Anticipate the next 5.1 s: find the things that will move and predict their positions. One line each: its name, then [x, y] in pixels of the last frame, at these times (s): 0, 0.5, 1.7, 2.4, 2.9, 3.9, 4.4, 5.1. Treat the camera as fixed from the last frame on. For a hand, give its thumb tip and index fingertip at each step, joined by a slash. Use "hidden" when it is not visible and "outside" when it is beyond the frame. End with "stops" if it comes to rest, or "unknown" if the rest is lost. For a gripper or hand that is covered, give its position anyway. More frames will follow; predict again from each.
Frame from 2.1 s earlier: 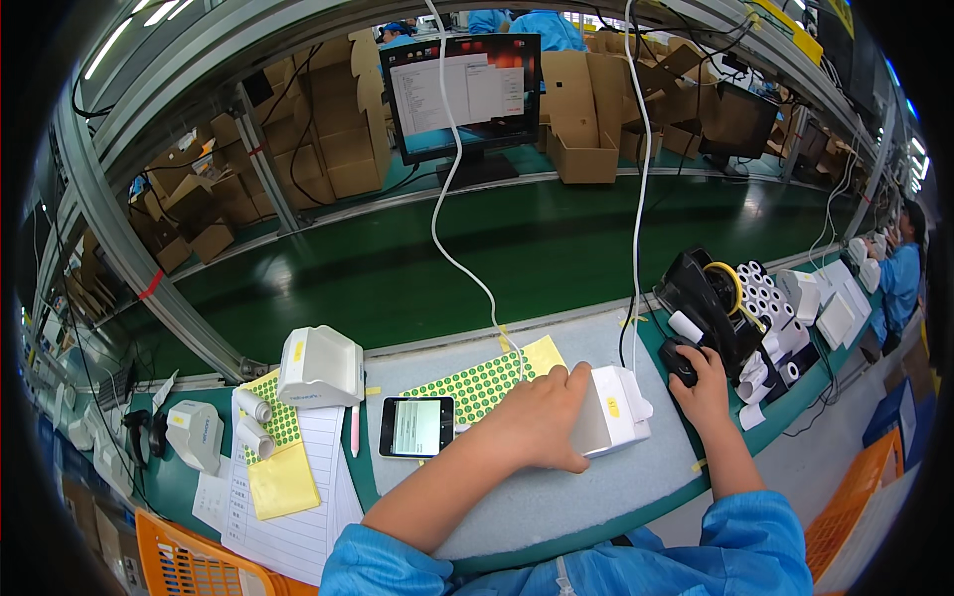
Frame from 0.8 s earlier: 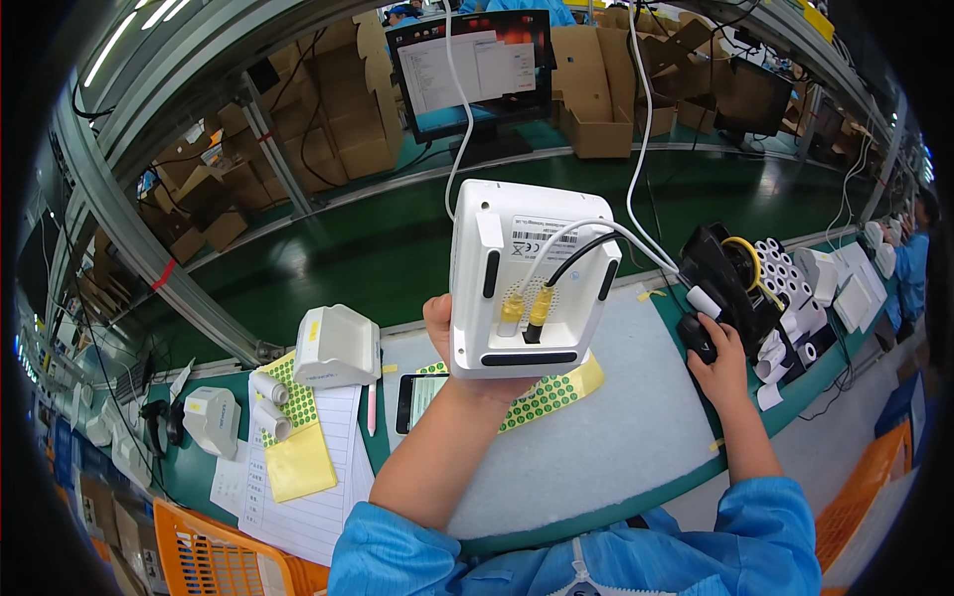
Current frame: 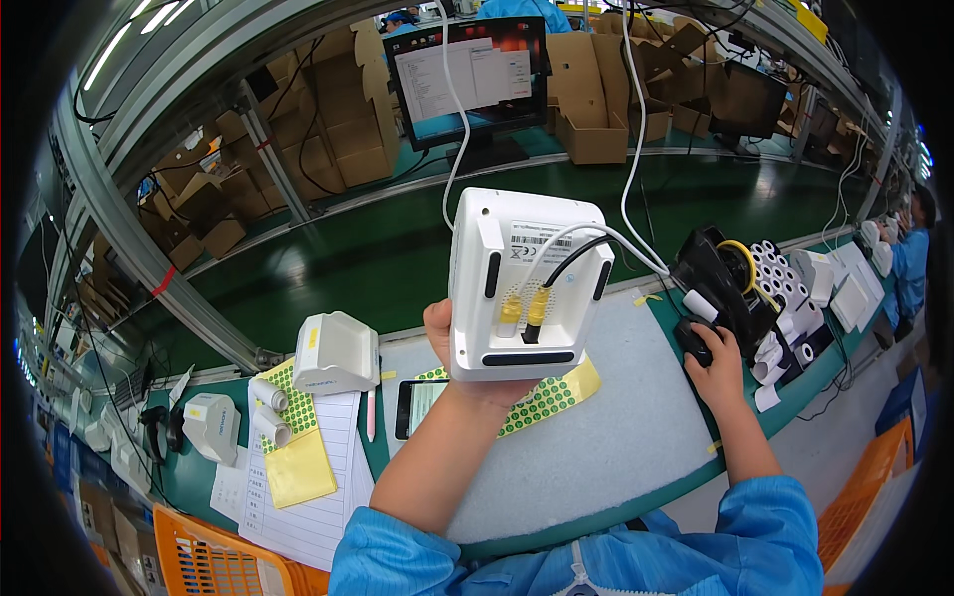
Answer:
white mini receipt printer: [526, 283] [527, 285] [642, 338] [627, 354] [626, 356] [619, 366] [627, 361] [673, 371]
white cable with yellow-taped plug: [625, 201] [625, 201] [625, 201] [625, 201] [625, 201] [625, 201] [625, 201] [684, 218]
left hand: [430, 298]/[539, 260] [437, 298]/[535, 257] [633, 392]/[600, 314] [615, 405]/[598, 327] [610, 410]/[592, 326] [602, 417]/[582, 336] [599, 396]/[616, 312] [632, 435]/[639, 305]

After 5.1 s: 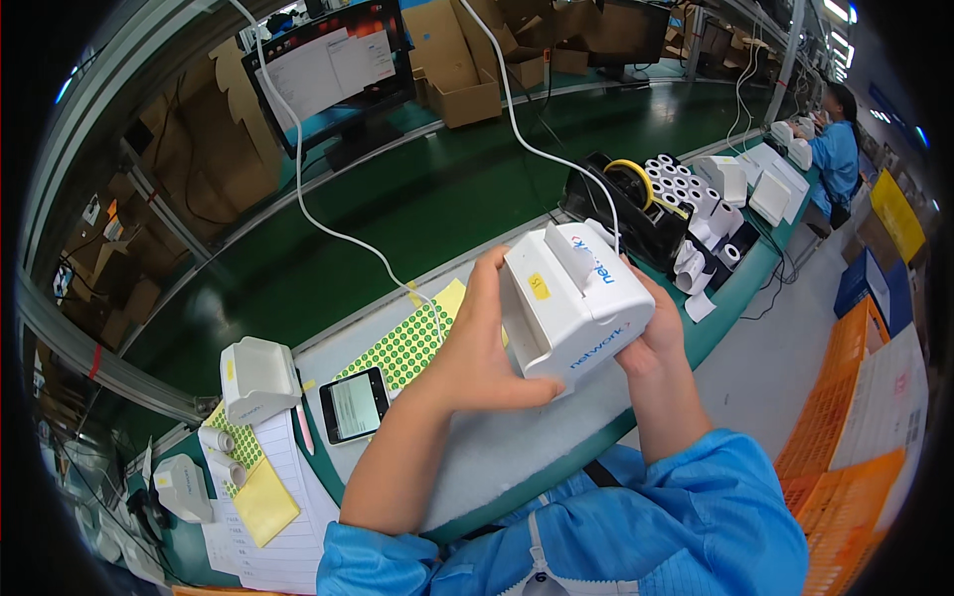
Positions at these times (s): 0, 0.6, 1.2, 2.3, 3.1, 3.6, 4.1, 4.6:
white mini receipt printer: [574, 305] [544, 360] [553, 373] [595, 381] [563, 384] [191, 464] [191, 482] [194, 485]
white cable with yellow-taped plug: [529, 146] [544, 146] [447, 139] stops
left hand: [546, 384]/[514, 248] [505, 414]/[520, 311] [548, 420]/[551, 306] [595, 427]/[574, 394] [550, 449]/[508, 370] [183, 477]/[183, 468] [188, 478]/[172, 493] [198, 491]/[172, 497]
right hand: [617, 256]/[596, 260] [611, 262]/[601, 253] [575, 418]/[553, 326] [645, 399]/[620, 262] [621, 431]/[556, 337] [574, 332]/[568, 300] [575, 319]/[572, 305] [567, 334]/[563, 319]

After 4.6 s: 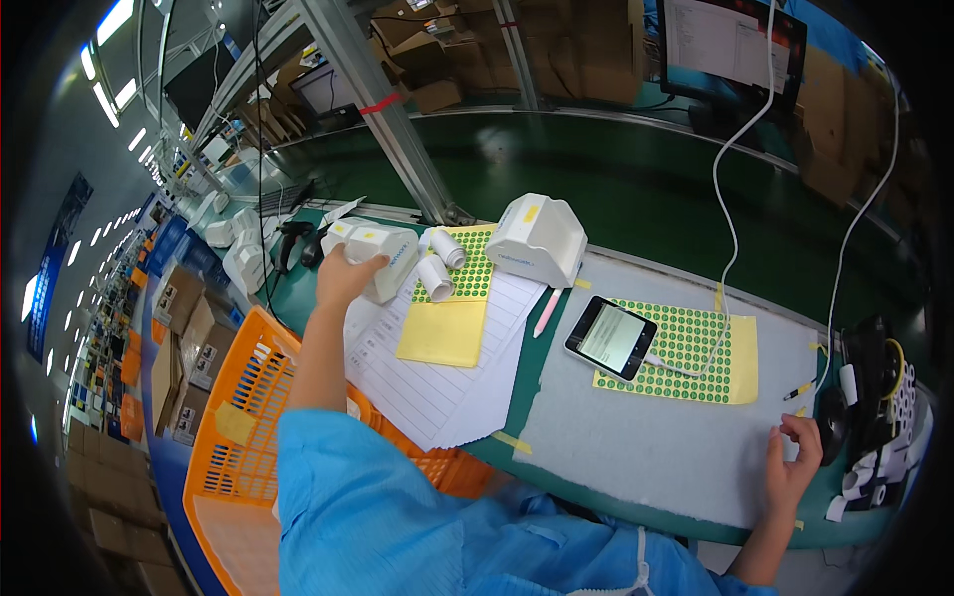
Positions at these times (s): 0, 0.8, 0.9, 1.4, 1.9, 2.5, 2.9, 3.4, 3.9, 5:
white mini receipt printer: [537, 238] [542, 237] [541, 237] [519, 241] [633, 340] [705, 437] [707, 441] [747, 465] [740, 453] [716, 463]
white paper roll: hidden hidden hidden hidden [557, 327] [612, 383] [655, 427] [708, 485] [757, 452] [733, 451]
left hand: [380, 266]/[346, 249] [531, 239]/[494, 229] [543, 243]/[495, 233] [488, 240]/[488, 243] [588, 306]/[597, 304] [688, 387]/[700, 380] [672, 387]/[688, 384] [709, 498]/[741, 482] [750, 474]/[779, 385] [732, 455]/[748, 386]
right hand: [776, 434]/[785, 421] [767, 437]/[775, 425] [766, 438]/[776, 424] [761, 437]/[770, 425] [741, 453]/[759, 424] [702, 488]/[723, 428] [710, 513]/[736, 461] [725, 512]/[778, 437] [721, 497]/[774, 437] [705, 493]/[760, 429]

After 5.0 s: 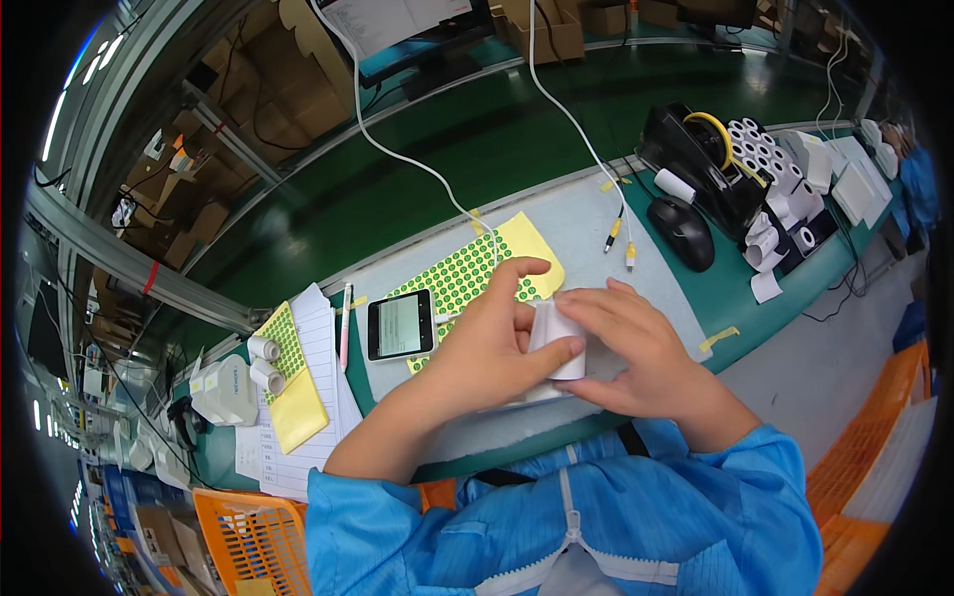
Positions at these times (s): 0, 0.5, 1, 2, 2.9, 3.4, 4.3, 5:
white mini receipt printer: [544, 365] [544, 364] [548, 362] [532, 353] [470, 312] [454, 325] [486, 324] [476, 311]
white cable with yellow-taped plug: [563, 110] [563, 110] [563, 110] [563, 110] [572, 145] [561, 125] [592, 144] [585, 160]
left hand: [562, 344]/[537, 276] [537, 340]/[514, 278] [550, 347]/[516, 298] [511, 413]/[491, 310] [414, 335]/[460, 290] [395, 344]/[453, 308] [431, 334]/[475, 299] [420, 313]/[464, 283]
right hand: [573, 391]/[562, 306] [585, 385]/[566, 334] [602, 407]/[585, 349] [622, 249]/[634, 234] [503, 328]/[498, 340] [485, 352]/[491, 359] [505, 358]/[510, 359] [481, 340]/[488, 340]

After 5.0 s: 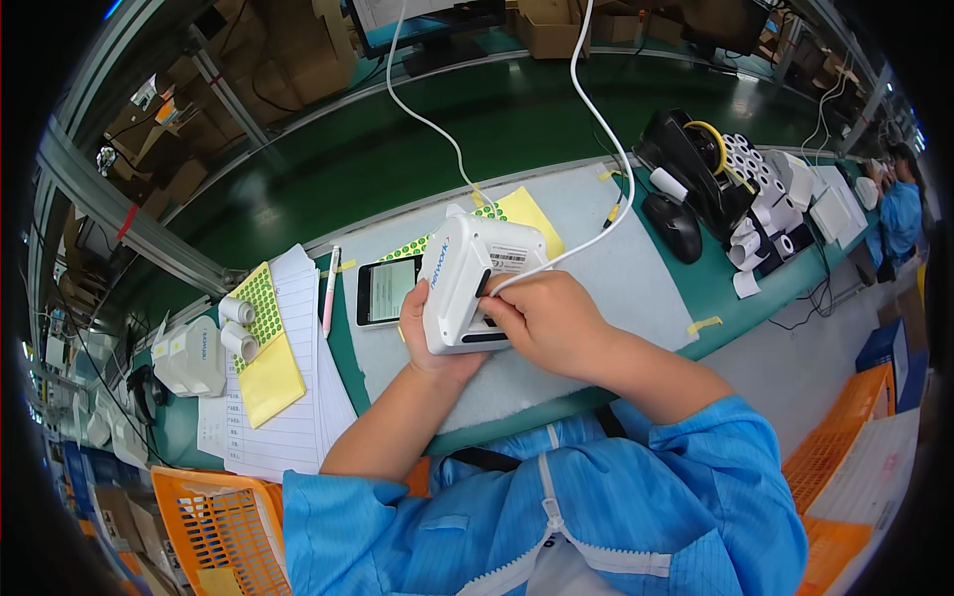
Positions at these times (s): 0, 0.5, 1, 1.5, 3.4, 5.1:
white mini receipt printer: [477, 280] [481, 281] [487, 275] [483, 279] [554, 284] [556, 285]
white cable with yellow-taped plug: [614, 142] [579, 130] [587, 44] stops
black cable with yellow-taped plug: [620, 194] [620, 194] [616, 198] [601, 219] [563, 184] [563, 184]
left hand: [418, 278]/[466, 252] [425, 277]/[473, 249] [423, 275]/[465, 247] [425, 279]/[469, 252] [548, 353]/[532, 248] [560, 339]/[532, 251]
right hand: [487, 305]/[492, 308] [496, 297]/[505, 306] [604, 197]/[626, 208] [568, 246]/[556, 247] [661, 241]/[676, 200] unknown

